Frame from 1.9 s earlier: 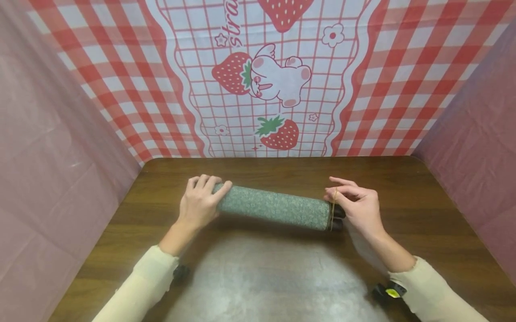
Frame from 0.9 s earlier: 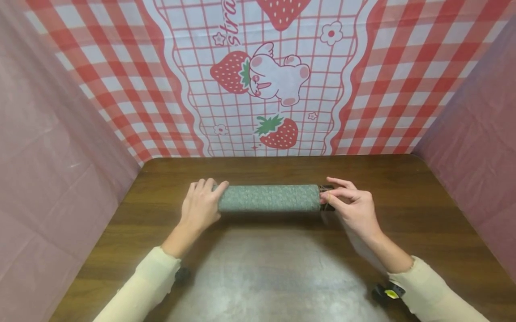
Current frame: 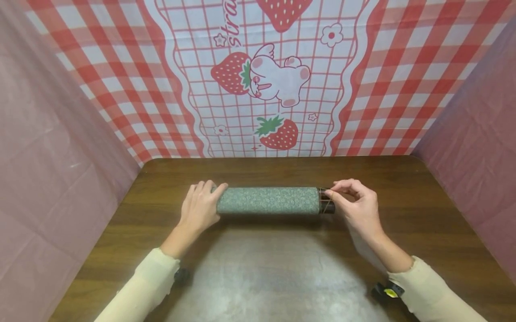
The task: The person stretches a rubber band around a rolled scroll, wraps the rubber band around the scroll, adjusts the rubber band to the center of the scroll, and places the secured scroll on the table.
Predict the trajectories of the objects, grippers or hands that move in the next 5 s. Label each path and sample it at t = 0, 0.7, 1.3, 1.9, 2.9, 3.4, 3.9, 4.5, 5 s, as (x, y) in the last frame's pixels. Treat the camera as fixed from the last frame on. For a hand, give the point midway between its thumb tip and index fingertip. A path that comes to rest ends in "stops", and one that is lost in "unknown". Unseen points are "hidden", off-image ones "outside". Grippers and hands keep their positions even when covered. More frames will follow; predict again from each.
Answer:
green patterned rolled scroll: (263, 200) (262, 200) (262, 201) (264, 202) (262, 201) (262, 201) (266, 200) (280, 202) (280, 201)
left hand: (228, 198) (226, 199) (225, 198) (226, 199) (224, 198) (223, 198) (226, 199) (236, 198) (238, 198)
right hand: (334, 191) (332, 190) (331, 190) (327, 194) (330, 195) (327, 193) (325, 199) (337, 200) (340, 200)

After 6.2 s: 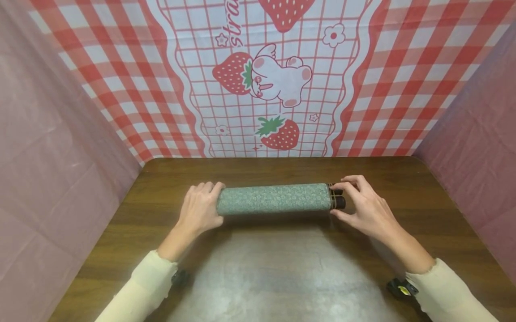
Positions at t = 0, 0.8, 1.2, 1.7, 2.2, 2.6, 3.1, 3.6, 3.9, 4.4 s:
yellow rubber band: (333, 197) (334, 198) (335, 198) (336, 199) (334, 193) (332, 191) (330, 187) (330, 186) stops

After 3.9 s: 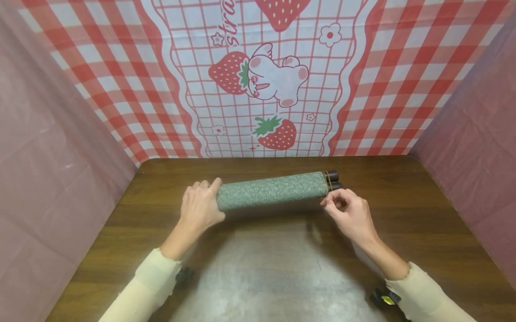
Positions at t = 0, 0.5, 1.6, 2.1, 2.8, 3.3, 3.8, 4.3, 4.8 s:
green patterned rolled scroll: (268, 191) (273, 192) (271, 195) (267, 196) (267, 203) (267, 204) (268, 206) (269, 209) (270, 214)
yellow rubber band: (328, 185) (331, 184) (331, 186) (327, 190) (329, 203) (329, 207) (332, 209) (333, 212) (334, 220)

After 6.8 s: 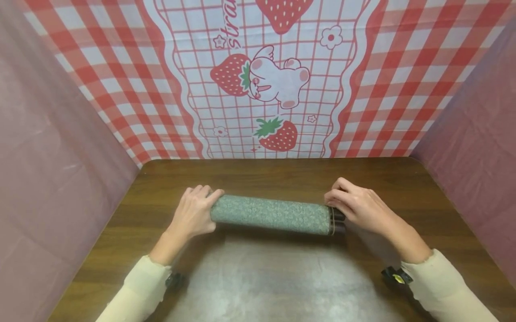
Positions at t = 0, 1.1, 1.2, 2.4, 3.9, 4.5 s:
green patterned rolled scroll: (268, 214) (261, 201) (261, 201) (259, 194) (264, 196) (263, 199)
yellow rubber band: (332, 220) (323, 199) (323, 200) (315, 192) (321, 189) (320, 195)
right hand: (330, 202) (329, 202) (329, 203) (326, 213) (325, 201) (331, 198)

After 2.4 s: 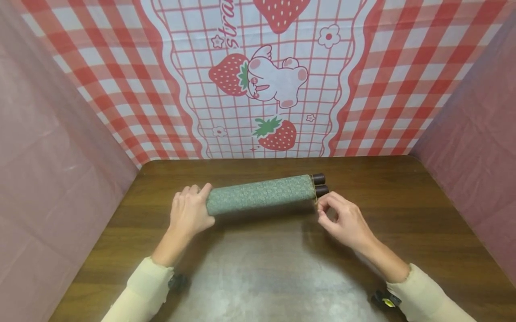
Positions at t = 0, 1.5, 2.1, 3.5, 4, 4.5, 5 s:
green patterned rolled scroll: (258, 194) (263, 196) (262, 199) (265, 212) (267, 217) (269, 221) (272, 225)
yellow rubber band: (314, 191) (320, 188) (320, 194) (326, 214) (331, 217) (331, 222) (335, 234)
left hand: (213, 201) (220, 203) (217, 202) (218, 204) (219, 206) (220, 207) (224, 208)
right hand: (325, 212) (324, 200) (331, 197) (332, 210) (338, 201) (334, 202) (324, 209)

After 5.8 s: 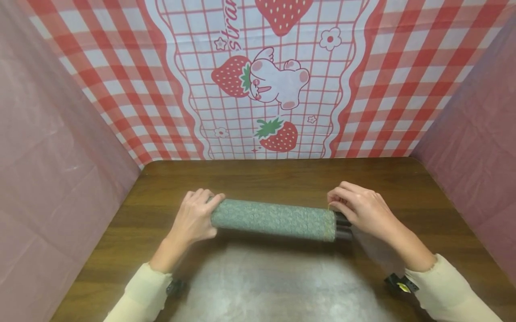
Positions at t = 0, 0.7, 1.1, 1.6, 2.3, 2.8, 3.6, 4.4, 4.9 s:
green patterned rolled scroll: (270, 220) (266, 212) (265, 210) (269, 209) (275, 204) (278, 204) (284, 198) (280, 204) (279, 204)
yellow rubber band: (333, 223) (327, 213) (325, 210) (328, 208) (335, 204) (337, 203) (341, 197) (337, 203) (335, 204)
left hand: (223, 207) (221, 207) (220, 207) (222, 206) (227, 203) (230, 201) (236, 196) (233, 201) (232, 203)
right hand: (333, 203) (331, 204) (326, 211) (327, 209) (339, 204) (340, 202) (346, 196) (342, 202) (336, 203)

